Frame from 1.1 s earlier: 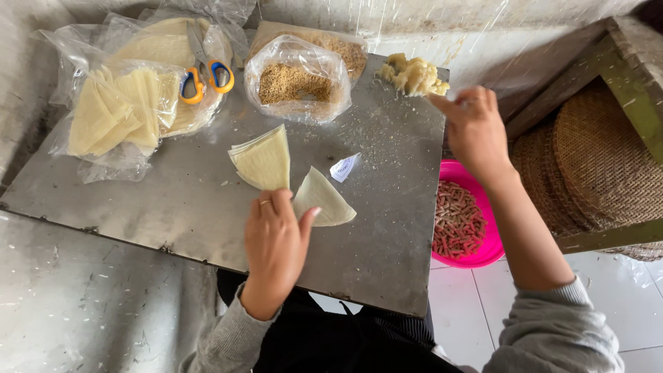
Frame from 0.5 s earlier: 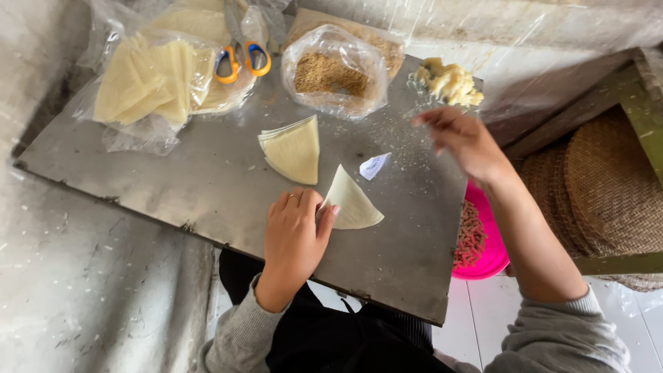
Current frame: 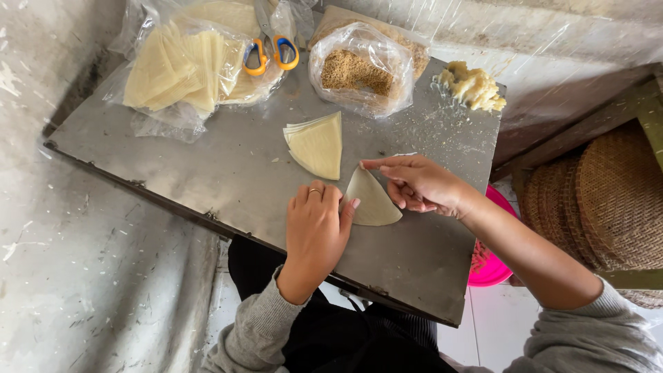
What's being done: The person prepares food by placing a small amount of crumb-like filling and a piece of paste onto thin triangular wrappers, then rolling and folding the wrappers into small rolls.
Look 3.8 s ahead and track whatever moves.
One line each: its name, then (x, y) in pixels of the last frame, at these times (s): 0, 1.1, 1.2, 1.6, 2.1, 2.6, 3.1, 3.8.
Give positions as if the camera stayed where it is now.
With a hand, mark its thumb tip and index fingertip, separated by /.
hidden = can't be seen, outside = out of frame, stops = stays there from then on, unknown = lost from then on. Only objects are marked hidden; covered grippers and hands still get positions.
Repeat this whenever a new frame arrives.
small white folded paper scoop: (402, 160) (402, 160) (402, 160) (398, 163) (395, 94) (365, 79) (366, 76) (389, 159)
right hand: (384, 169)/(363, 165) (391, 203)/(363, 167) (392, 205)/(357, 176) (410, 170)/(392, 156) (405, 104)/(409, 96) (368, 82)/(373, 77) (371, 80)/(375, 77) (405, 169)/(402, 158)

